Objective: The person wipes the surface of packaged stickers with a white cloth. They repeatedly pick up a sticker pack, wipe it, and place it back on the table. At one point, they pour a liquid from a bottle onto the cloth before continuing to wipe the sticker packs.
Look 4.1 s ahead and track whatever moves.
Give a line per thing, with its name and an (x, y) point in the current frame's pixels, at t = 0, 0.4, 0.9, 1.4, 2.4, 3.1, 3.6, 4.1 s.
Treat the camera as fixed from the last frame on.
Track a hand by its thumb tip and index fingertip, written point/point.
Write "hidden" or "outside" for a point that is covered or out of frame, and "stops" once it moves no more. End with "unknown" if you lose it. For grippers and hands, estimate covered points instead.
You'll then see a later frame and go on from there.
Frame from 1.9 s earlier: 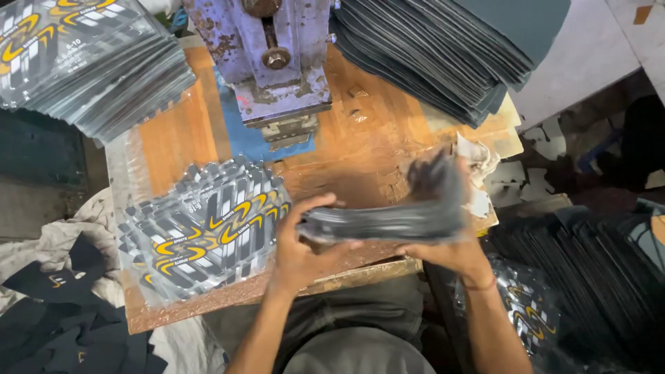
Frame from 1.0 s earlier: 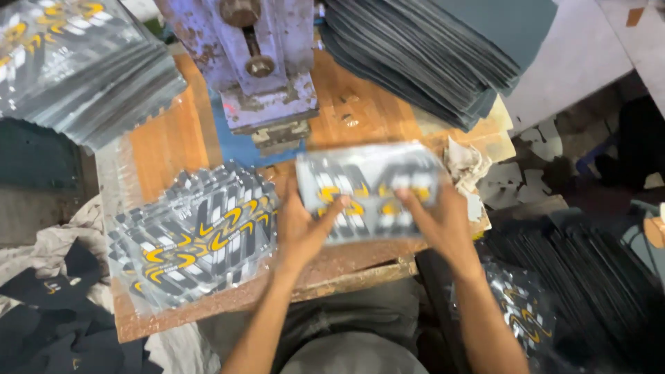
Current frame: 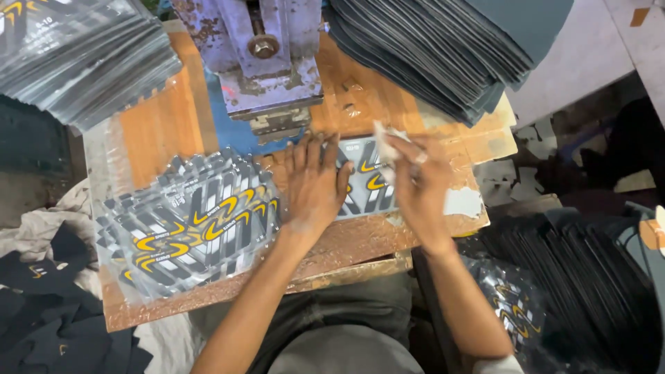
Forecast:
white cloth: (388, 143) (376, 158) (363, 172) (357, 204) (461, 169) (364, 180) (398, 133) (415, 162)
clear sticker sheet with yellow logos: (353, 178) (353, 178) (353, 178) (353, 178) (367, 176) (201, 232) stops
left hand: (349, 164)/(332, 131) (342, 163)/(335, 138) (336, 175)/(337, 143) (336, 166)/(335, 145) (352, 159)/(342, 151) (335, 166)/(315, 127) (337, 161)/(340, 137) (346, 164)/(345, 158)
right hand: (403, 159)/(391, 136) (376, 186)/(371, 166) (360, 178)/(355, 168) (369, 214)/(356, 199) (451, 165)/(456, 159) (366, 189)/(364, 171) (393, 132)/(394, 122) (399, 159)/(406, 154)

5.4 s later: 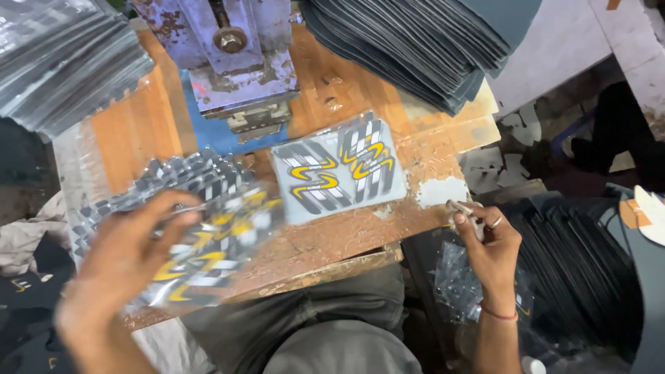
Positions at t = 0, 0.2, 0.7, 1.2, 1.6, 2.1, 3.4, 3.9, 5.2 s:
white cloth: (463, 214) (428, 194) (351, 128) (389, 187) (445, 142) (385, 183) (415, 121) (421, 199) (402, 139)
clear sticker sheet with yellow logos: (213, 247) (194, 222) (175, 228) (175, 228) (175, 228) hidden hidden hidden hidden
clear sticker sheet with yellow logos: (340, 170) (340, 170) (340, 170) (340, 170) (351, 165) (173, 231) (173, 231) hidden hidden
clear sticker sheet with yellow logos: hidden hidden hidden hidden hidden (334, 163) (334, 163) (184, 226) (171, 230)
left hand: (191, 228)/(196, 207) (202, 193)/(185, 153) (325, 157)/(313, 129) (325, 154)/(320, 134) (334, 155)/(327, 152) (294, 168)/(274, 129) (317, 147)/(313, 134) (184, 189)/(175, 157) (322, 154)/(321, 140)
right hand: (459, 216)/(463, 211) (427, 197)/(431, 183) (344, 135)/(353, 133) (382, 187)/(385, 178) (436, 140)/(445, 137) (375, 187)/(376, 168) (400, 121)/(408, 114) (414, 203)/(417, 188) (400, 134)/(400, 129)

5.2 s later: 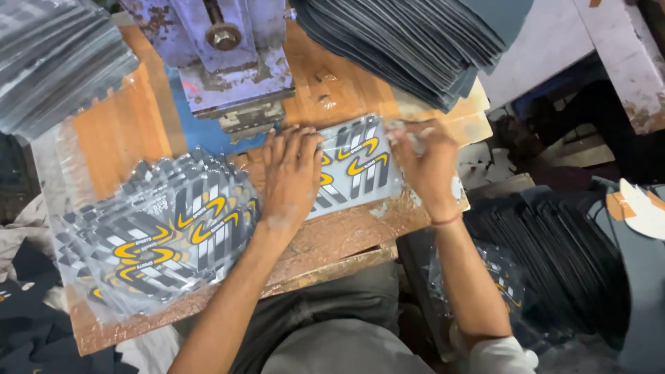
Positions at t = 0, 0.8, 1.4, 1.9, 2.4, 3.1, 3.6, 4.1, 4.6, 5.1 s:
white cloth: (400, 137) (402, 196) (355, 182) (351, 181) (365, 180) (358, 151) (350, 163) (400, 160) (441, 150) (422, 186)
clear sticker sheet with yellow logos: (339, 166) (340, 152) (273, 181) (168, 232) (159, 240) stops
clear sticker sheet with yellow logos: hidden hidden (341, 195) (332, 188) (335, 193) (330, 168) (335, 165) (335, 165) (335, 165) (353, 192)
left hand: (320, 154)/(319, 140) (312, 153)/(306, 142) (238, 140)/(248, 129) (148, 214)/(115, 195) (291, 206)/(284, 191) (305, 157)/(298, 137) (319, 144)/(321, 121) (316, 151)/(322, 132) (337, 153)/(328, 142) (335, 170)/(319, 178)
right hand: (397, 132)/(397, 128) (397, 202)/(401, 195) (357, 185)/(361, 180) (352, 185)/(354, 173) (371, 180)/(368, 174) (355, 153)/(357, 141) (350, 173)/(354, 171) (401, 162)/(410, 167) (437, 149)/(445, 146) (428, 185)/(429, 186)

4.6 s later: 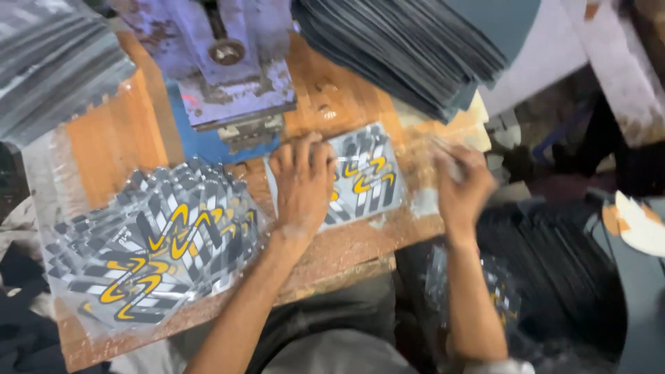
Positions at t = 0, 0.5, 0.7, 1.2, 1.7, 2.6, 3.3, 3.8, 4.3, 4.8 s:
white cloth: (445, 154) (425, 191) (412, 182) (346, 158) (395, 158) (380, 120) (381, 186) (440, 147) (415, 191) (341, 120)
clear sticker sheet with yellow logos: (341, 179) (353, 199) (333, 206) (251, 193) (155, 239) (146, 239) (146, 239) (146, 239) hidden hidden
clear sticker sheet with yellow logos: hidden hidden hidden (334, 164) (334, 164) (334, 164) (334, 164) (337, 161) (166, 241) (156, 236)
left hand: (337, 158)/(328, 146) (335, 175)/(318, 183) (306, 168)/(291, 167) (201, 157)/(221, 150) (129, 181)/(103, 179) (323, 152)/(316, 127) (313, 151)/(311, 132) (324, 143)/(318, 140) (248, 199)/(237, 157) (319, 143)/(314, 118)
right hand: (441, 153)/(449, 150) (431, 190)/(432, 191) (416, 186)/(418, 185) (352, 157)/(350, 153) (405, 159)/(397, 149) (371, 120)/(375, 112) (380, 190)/(382, 179) (434, 148)/(442, 145) (415, 197)/(417, 183) (343, 127)/(340, 125)

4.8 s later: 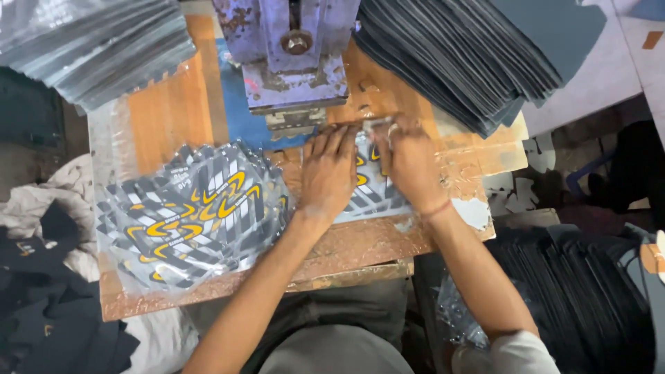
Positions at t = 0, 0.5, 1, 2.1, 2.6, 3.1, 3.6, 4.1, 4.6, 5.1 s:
white cloth: (379, 131) (431, 186) (422, 122) (360, 173) (377, 179) (436, 200) (387, 132) (434, 185) (425, 178) (472, 204)
clear sticker sheet with yellow logos: (365, 172) (365, 172) (366, 164) (199, 217) (187, 225) stops
clear sticker sheet with yellow logos: hidden hidden hidden (362, 182) (363, 183) (364, 168) (368, 171) (368, 171) (368, 171) (385, 169)
left hand: (355, 150)/(353, 126) (361, 158)/(361, 136) (353, 163)/(365, 129) (169, 193)/(149, 195) (316, 210)/(309, 189) (351, 164)/(340, 132) (362, 154)/(355, 131) (361, 158)/(365, 135) (381, 153)/(372, 139) (371, 150)/(365, 150)
right hand: (380, 138)/(377, 135) (436, 193)/(434, 186) (414, 123)/(414, 118) (362, 175)/(366, 167) (381, 183)/(382, 175) (435, 205)/(439, 195) (379, 135)/(389, 138) (431, 186)/(429, 176) (420, 181)/(424, 176) (476, 209)/(471, 208)

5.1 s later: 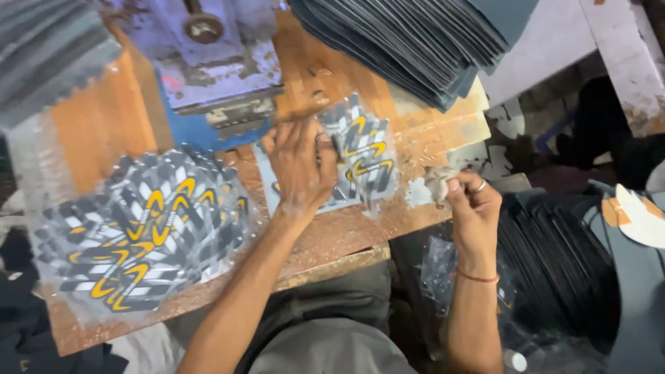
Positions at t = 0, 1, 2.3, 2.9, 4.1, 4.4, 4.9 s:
white cloth: (439, 183) (317, 170) (334, 167) (406, 144) (417, 221) (405, 197) (386, 173)
clear sticker sheet with yellow logos: (345, 156) (153, 237) (129, 236) (129, 236) (129, 236) hidden hidden
clear sticker sheet with yellow logos: hidden (307, 162) (319, 162) (319, 162) (295, 206) (173, 232) (146, 219)
left hand: (327, 138)/(321, 138) (226, 190)/(203, 161) (317, 148)/(313, 124) (315, 152)/(318, 134) (295, 165)/(288, 169) (112, 206)/(120, 189) (335, 213)/(308, 112)
right hand: (442, 188)/(438, 186) (314, 172)/(314, 165) (338, 180)/(325, 171) (406, 145)/(410, 132) (421, 224)/(421, 211) (410, 197)/(411, 185) (382, 176)/(387, 164)

